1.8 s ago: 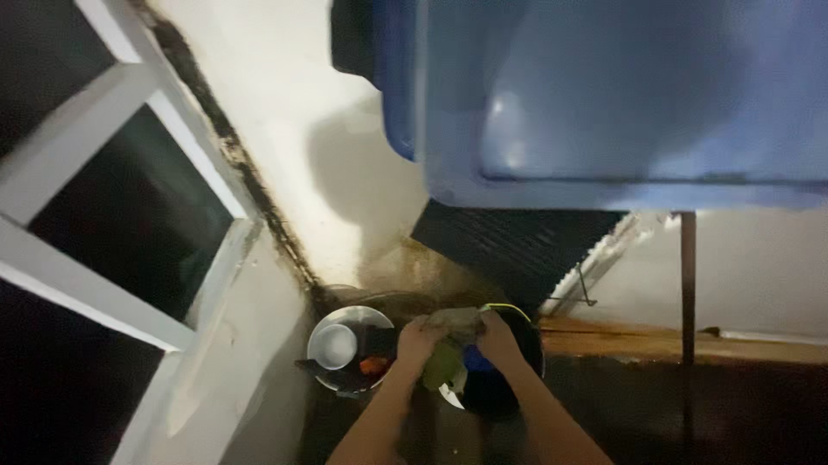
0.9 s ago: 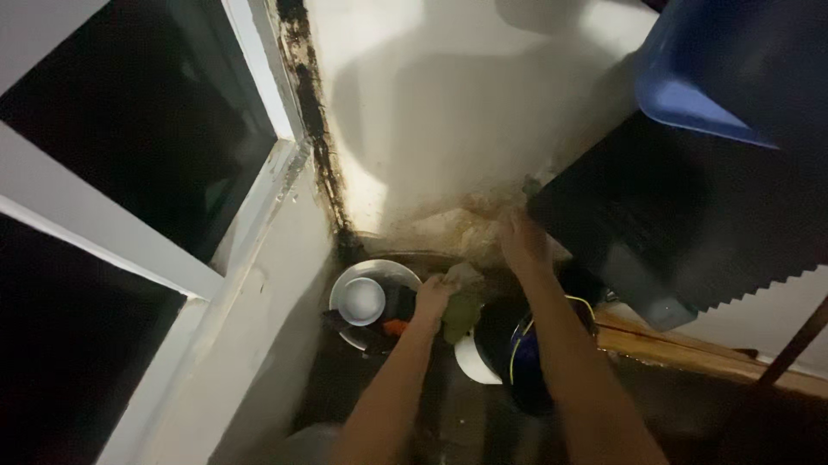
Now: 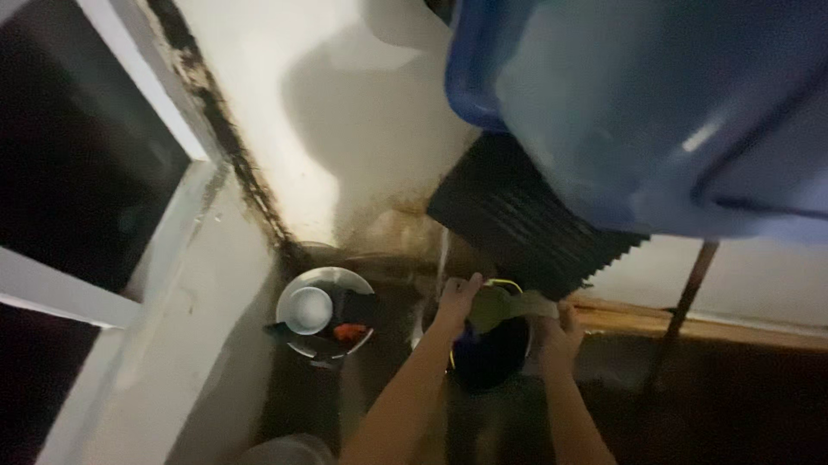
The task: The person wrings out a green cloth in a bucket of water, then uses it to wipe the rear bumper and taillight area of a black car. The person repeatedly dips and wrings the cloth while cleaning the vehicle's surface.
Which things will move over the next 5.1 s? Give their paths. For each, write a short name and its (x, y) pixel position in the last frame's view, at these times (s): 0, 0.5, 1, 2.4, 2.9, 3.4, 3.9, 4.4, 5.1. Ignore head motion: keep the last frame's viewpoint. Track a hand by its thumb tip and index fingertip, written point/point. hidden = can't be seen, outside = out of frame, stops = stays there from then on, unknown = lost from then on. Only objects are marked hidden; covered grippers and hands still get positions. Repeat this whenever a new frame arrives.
pale green cloth: (507, 306) (510, 339) (490, 335) (443, 312) (442, 318) (436, 318) (440, 318) (439, 320) (441, 327)
black bucket with yellow handle: (489, 338) (489, 339) (476, 333) (459, 326) stops
left hand: (480, 277)/(470, 294) (463, 321)/(450, 296) (440, 333)/(426, 317) (433, 315)/(421, 295) (427, 298)/(423, 288) (429, 287)/(419, 277) (429, 291)/(431, 283) (429, 295)/(426, 296) (437, 299)/(438, 292)
right hand: (547, 317)/(548, 305) (525, 339)/(529, 332) (503, 333)/(507, 326) (450, 303)/(452, 292) (441, 292)/(438, 292) (437, 283)/(440, 288) (438, 290)/(440, 289) (438, 305)/(442, 305) (445, 298)/(449, 293)

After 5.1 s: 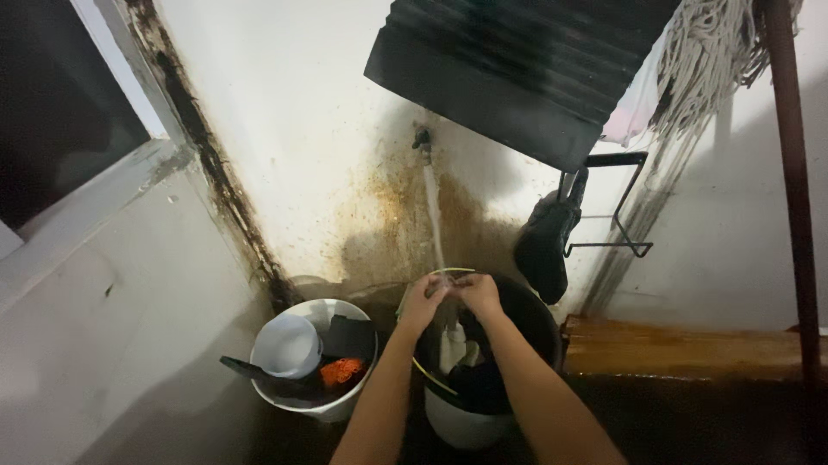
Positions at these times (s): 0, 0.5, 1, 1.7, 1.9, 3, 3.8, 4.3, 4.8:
pale green cloth: (453, 333) (448, 335) (464, 335) (472, 309) (470, 319) (452, 341) (450, 328) (464, 319) (442, 345)
left hand: (441, 291)/(441, 282) (436, 298)/(438, 293) (465, 291)/(465, 292) (445, 306)/(446, 297) (459, 317)/(455, 313) (435, 304)/(436, 303) (423, 273)/(426, 273) (437, 283)/(432, 301) (436, 306)/(431, 314)
right hand: (453, 292)/(458, 287) (444, 285)/(453, 294) (482, 277)/(485, 281) (505, 255)/(506, 256) (497, 265)/(491, 268) (455, 304)/(453, 301) (461, 314)/(468, 315) (486, 309)/(489, 302) (441, 296)/(437, 301)

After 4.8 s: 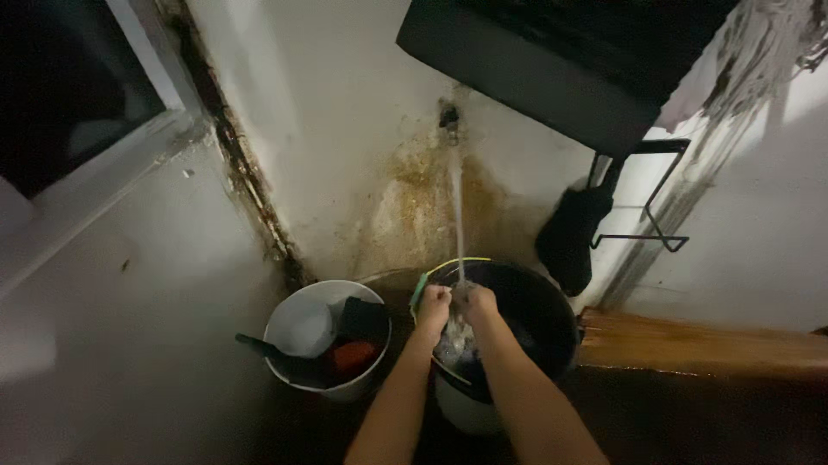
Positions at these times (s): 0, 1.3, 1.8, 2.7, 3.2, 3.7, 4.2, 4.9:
pale green cloth: (455, 331) (488, 290) (466, 334) (466, 311) (468, 311) (450, 305) (440, 252) (432, 260)
left hand: (450, 291)/(445, 299) (458, 302)/(451, 296) (463, 323)/(453, 316) (445, 267)/(454, 271) (459, 279)/(461, 282) (439, 256)/(441, 249) (431, 227)/(438, 225) (418, 223)/(437, 241)
right hand: (456, 281)/(452, 286) (537, 255)/(528, 250) (461, 292)/(466, 298) (453, 270)/(470, 272) (469, 274)/(475, 277) (460, 210)/(459, 184) (450, 225)/(435, 188) (441, 269)/(429, 241)

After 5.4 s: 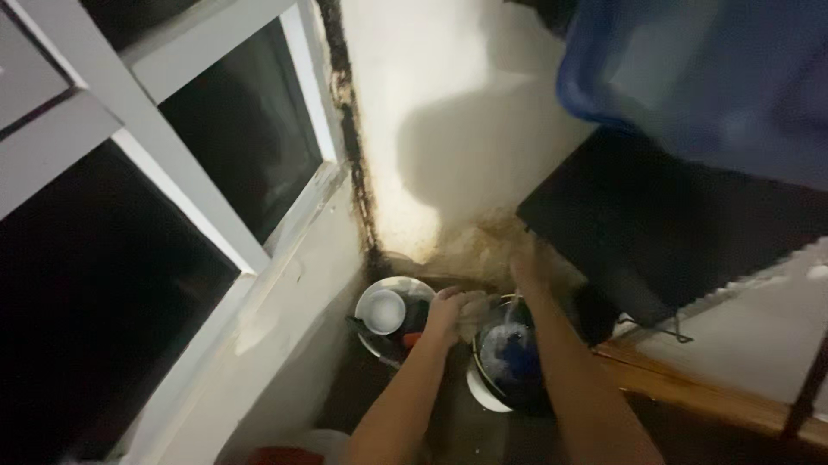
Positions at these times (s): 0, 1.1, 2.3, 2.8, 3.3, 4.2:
pale green cloth: (474, 314) (472, 331) outside outside outside outside
left hand: (467, 295)/(458, 288) (454, 279)/(486, 298) unknown
right hand: (508, 243)/(532, 231) (471, 341)/(469, 318) unknown

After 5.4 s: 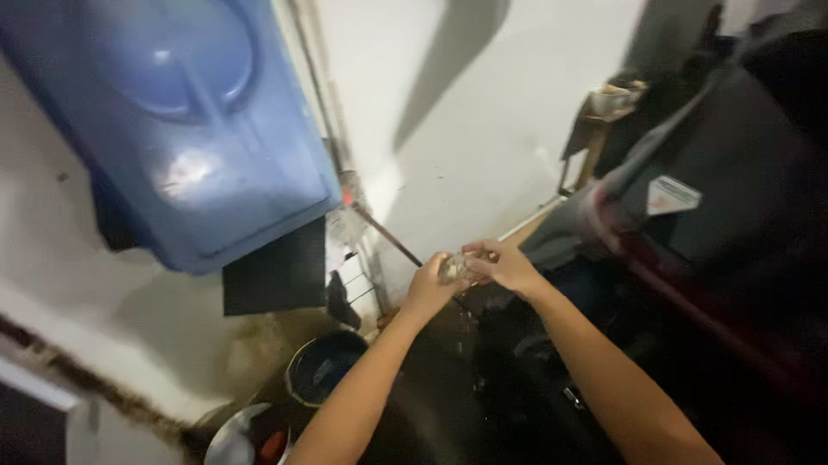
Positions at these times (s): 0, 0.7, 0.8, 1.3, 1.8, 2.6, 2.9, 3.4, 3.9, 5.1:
pale green cloth: (461, 269) (641, 325) (675, 352) outside outside hidden hidden hidden hidden hidden
left hand: (469, 282)/(454, 263) (617, 297)/(627, 298) (653, 328)/(656, 328) outside outside unknown
right hand: (468, 265)/(465, 251) (697, 348)/(691, 322) (728, 377)/(724, 349) outside outside unknown

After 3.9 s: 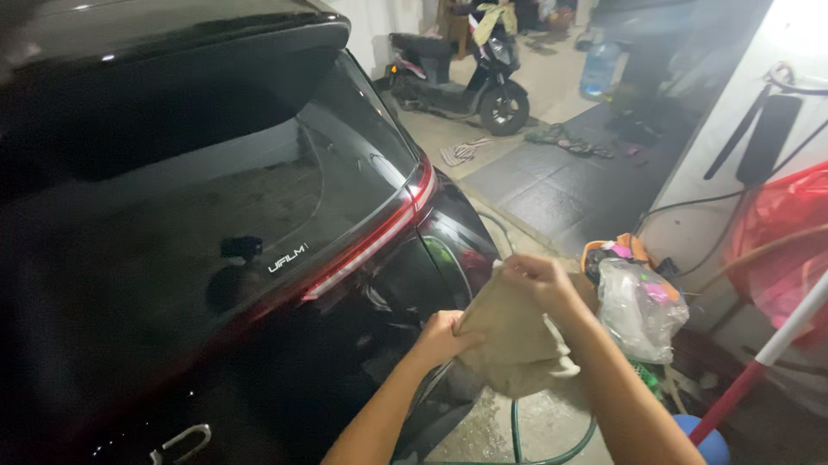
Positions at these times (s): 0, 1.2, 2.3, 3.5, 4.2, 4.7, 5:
pale green cloth: (514, 338) (489, 296) (476, 258) (469, 201) (467, 196) (467, 229) (422, 275)
left hand: (481, 341)/(475, 329) (474, 245)/(493, 248) (474, 302)/(467, 282) (443, 251)/(450, 234) (447, 250)/(454, 229) (451, 266)/(453, 247) (431, 286)/(429, 267)
right hand: (507, 275)/(503, 273) (518, 307)/(503, 293) (468, 263)/(457, 253) (447, 186)/(445, 171) (446, 185)/(444, 170) (442, 245)/(439, 220) (400, 315)/(390, 289)

